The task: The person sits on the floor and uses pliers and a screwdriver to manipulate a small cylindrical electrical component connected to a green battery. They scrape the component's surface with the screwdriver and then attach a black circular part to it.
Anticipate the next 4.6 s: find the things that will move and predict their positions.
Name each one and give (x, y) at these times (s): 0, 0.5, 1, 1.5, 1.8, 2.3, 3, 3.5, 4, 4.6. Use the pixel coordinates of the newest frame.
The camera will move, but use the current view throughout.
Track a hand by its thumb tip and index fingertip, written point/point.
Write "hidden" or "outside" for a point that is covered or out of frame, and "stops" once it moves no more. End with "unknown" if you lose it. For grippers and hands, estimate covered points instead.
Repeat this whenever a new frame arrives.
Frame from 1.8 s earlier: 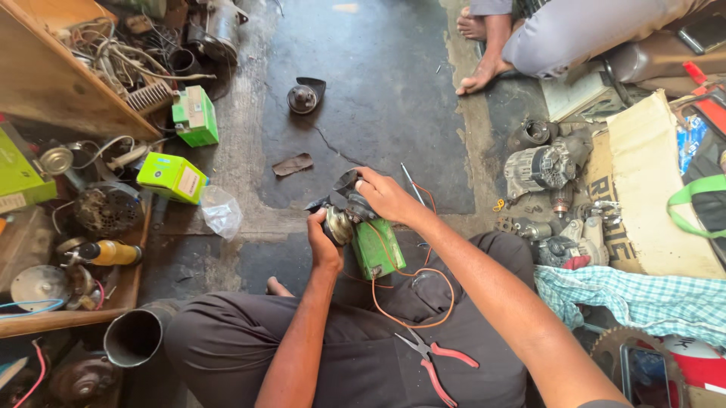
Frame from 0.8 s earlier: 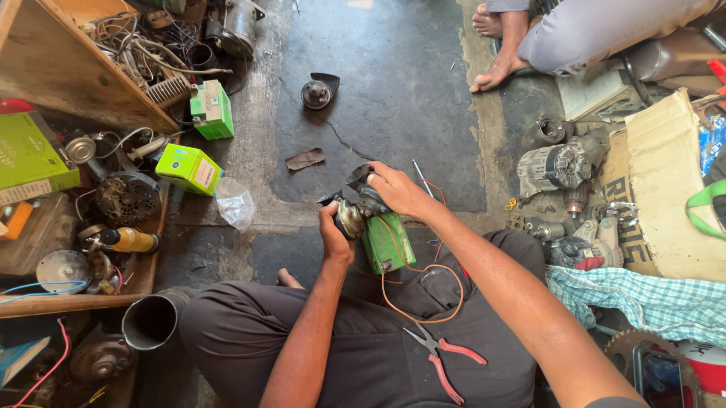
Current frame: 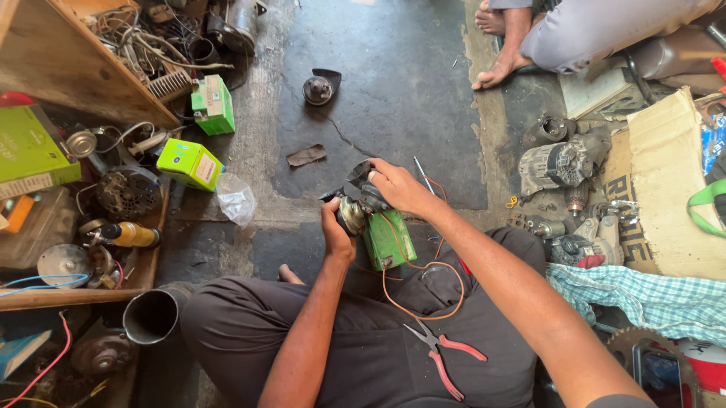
right hand: (373, 175)/(366, 164) (377, 171)/(369, 170) (383, 171)/(373, 172) (384, 170)/(372, 170) (386, 169)/(374, 171) (382, 172)/(368, 169) (376, 174)/(363, 169) stops

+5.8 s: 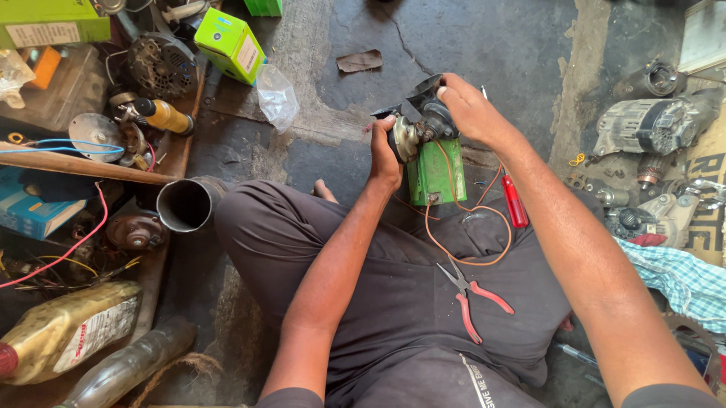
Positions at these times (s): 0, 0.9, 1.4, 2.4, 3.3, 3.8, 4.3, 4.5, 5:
brass and black vehicle horn: (400, 136) (401, 134) (401, 136) (401, 133) (406, 129) (407, 125) (403, 124) (402, 118) (493, 95)
grey and black vehicle horn: (436, 111) (436, 108) (435, 110) (435, 106) (441, 102) (442, 99) (442, 99) (483, 101) (538, 118)
orange wire: (476, 264) (476, 264) (476, 264) (476, 264) (476, 264) (476, 264) (476, 264) (478, 258) (500, 300)
left hand: (388, 117)/(405, 118) (388, 116)/(403, 119) (388, 119)/(403, 120) (388, 115)/(400, 118) (394, 109)/(410, 110) (396, 108)/(411, 109) (392, 106)/(409, 111) (390, 94)/(411, 102) (501, 87)/(513, 44)
right hand: (443, 90)/(435, 88) (444, 88)/(439, 89) (442, 90)/(437, 89) (444, 87)/(436, 78) (451, 83)/(441, 72) (452, 83)/(444, 70) (455, 83)/(444, 75) (506, 74)/(477, 73) (590, 112)/(525, 92)

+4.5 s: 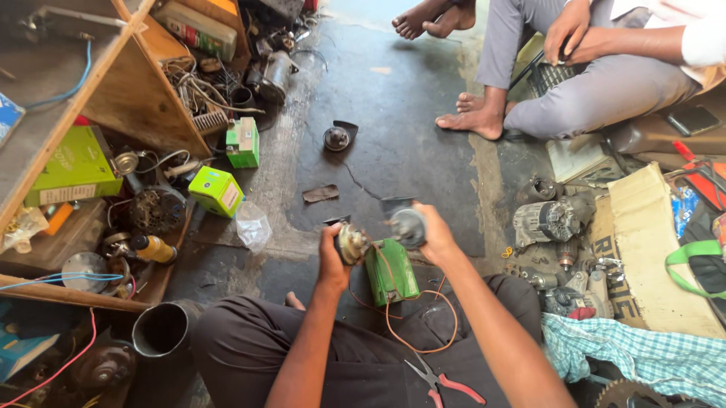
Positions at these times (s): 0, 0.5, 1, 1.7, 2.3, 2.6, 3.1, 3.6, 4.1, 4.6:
brass and black vehicle horn: (348, 243) (395, 214) (340, 246) (353, 263) (368, 265) (370, 268) (375, 275) (380, 287) (394, 301) (401, 311)
grey and black vehicle horn: (406, 223) (437, 229) (433, 214) (428, 216) stops
orange wire: (429, 351) (431, 364) (417, 372) (425, 367) (427, 361) (426, 363) stops
left hand: (336, 226)/(354, 230) (396, 208)/(400, 185) (327, 224)/(349, 225) (356, 279)/(354, 242) (376, 268)/(371, 253) (377, 271)/(372, 257) (379, 279)/(379, 260) (378, 291)/(382, 264) (404, 329)/(400, 278) (415, 343)/(402, 286)
right hand: (418, 204)/(398, 205) (468, 220)/(424, 212) (435, 193)/(422, 202) (383, 267)/(380, 262) (398, 276)/(400, 281) (403, 282)/(405, 285) (405, 291)/(406, 292) (408, 296)/(408, 298) (421, 314)/(424, 301) (430, 317)/(422, 308)

